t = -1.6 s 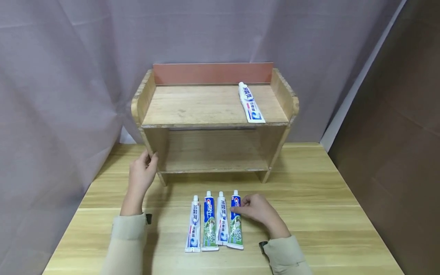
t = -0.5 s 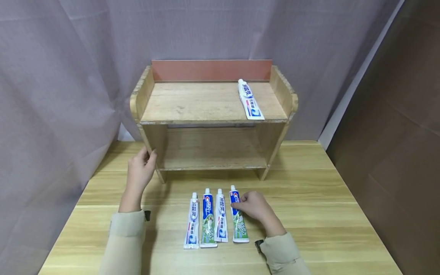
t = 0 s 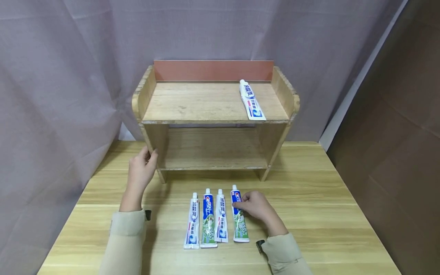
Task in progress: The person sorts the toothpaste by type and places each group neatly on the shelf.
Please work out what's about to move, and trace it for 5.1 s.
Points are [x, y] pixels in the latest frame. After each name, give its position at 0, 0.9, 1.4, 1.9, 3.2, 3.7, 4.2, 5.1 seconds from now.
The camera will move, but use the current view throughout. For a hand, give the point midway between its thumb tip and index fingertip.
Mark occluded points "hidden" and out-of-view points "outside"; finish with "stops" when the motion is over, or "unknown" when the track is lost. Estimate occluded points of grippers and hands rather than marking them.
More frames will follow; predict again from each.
blue and green toothpaste tube: [239, 215] [239, 213] [239, 210] [240, 209] [241, 205] [241, 202] [241, 200] [241, 195]
right hand: [246, 205] [245, 202] [245, 200] [245, 198] [246, 195] [247, 192] [247, 190] [246, 185]

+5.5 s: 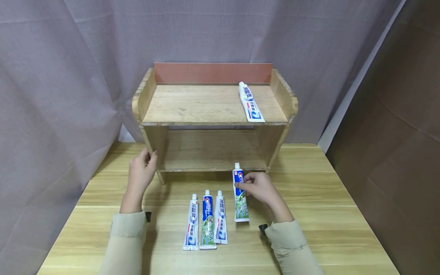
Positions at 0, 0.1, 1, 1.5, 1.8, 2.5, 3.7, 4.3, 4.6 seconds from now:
blue and green toothpaste tube: [240, 194] [240, 193] [242, 188] [242, 185] [242, 183] [242, 178] [239, 165] [239, 162] [240, 161]
right hand: [246, 185] [246, 184] [248, 179] [249, 176] [249, 175] [249, 169] [247, 156] [247, 151] [246, 151]

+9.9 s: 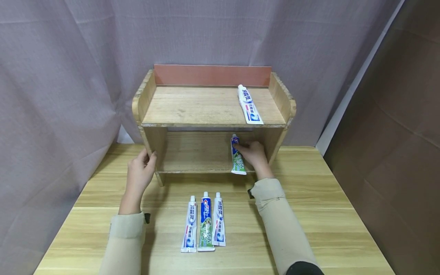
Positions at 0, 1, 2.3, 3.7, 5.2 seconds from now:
right hand: [245, 146] [246, 146] [250, 153] [249, 160] [238, 173]

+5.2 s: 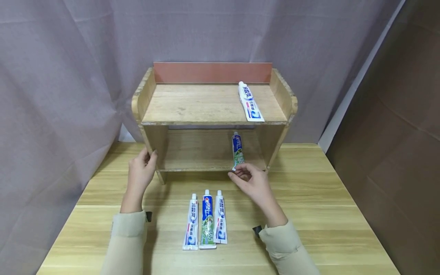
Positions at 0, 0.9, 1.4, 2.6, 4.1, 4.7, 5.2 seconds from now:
white toothpaste tube: [220, 218] [220, 218] [220, 218] [220, 218] [225, 218] [225, 212] [225, 210]
right hand: [239, 171] [233, 190] [230, 201] [228, 216] [229, 214] [230, 209] [229, 207]

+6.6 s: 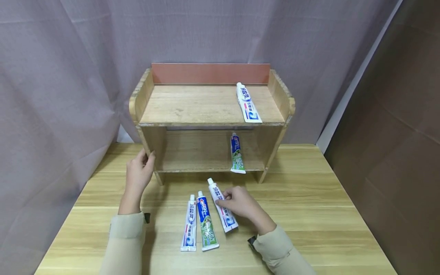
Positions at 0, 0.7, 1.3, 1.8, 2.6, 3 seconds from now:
white toothpaste tube: [223, 205] [223, 202] [224, 199] [223, 198] [222, 185] [222, 182]
right hand: [228, 203] [228, 199] [228, 196] [226, 194] [226, 180] [226, 178]

